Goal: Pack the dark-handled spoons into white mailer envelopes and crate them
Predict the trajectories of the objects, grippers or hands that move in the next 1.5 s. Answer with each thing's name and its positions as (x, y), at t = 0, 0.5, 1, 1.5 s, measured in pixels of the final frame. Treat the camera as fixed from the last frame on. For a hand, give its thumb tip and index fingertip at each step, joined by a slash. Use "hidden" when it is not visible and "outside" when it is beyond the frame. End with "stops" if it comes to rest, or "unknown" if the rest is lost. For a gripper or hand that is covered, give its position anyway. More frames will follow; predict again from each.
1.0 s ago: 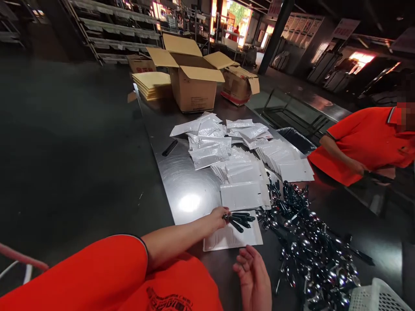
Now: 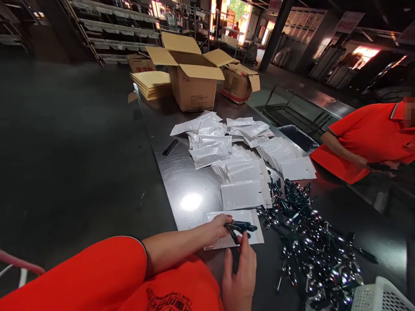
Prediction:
bunch of dark-handled spoons: (238, 226) (238, 229) (226, 238) (238, 257)
right hand: (230, 250)/(246, 233) (236, 252)/(246, 234) (264, 253)/(262, 248) (255, 260)/(249, 271)

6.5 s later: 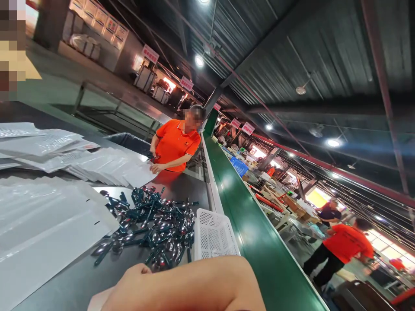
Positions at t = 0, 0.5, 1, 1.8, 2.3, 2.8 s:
white mailer envelope: hidden (100, 307) outside (113, 291) (108, 293) (103, 296)

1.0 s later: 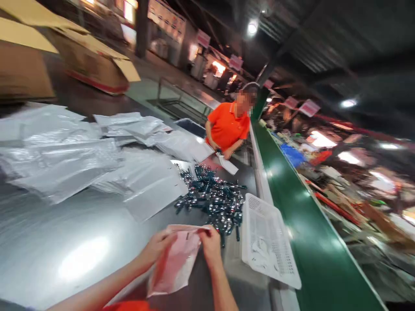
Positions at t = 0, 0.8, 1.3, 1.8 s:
white mailer envelope: (175, 260) (188, 236) (185, 236) (182, 236)
left hand: (177, 233)/(174, 244) (182, 226)/(187, 227) unknown

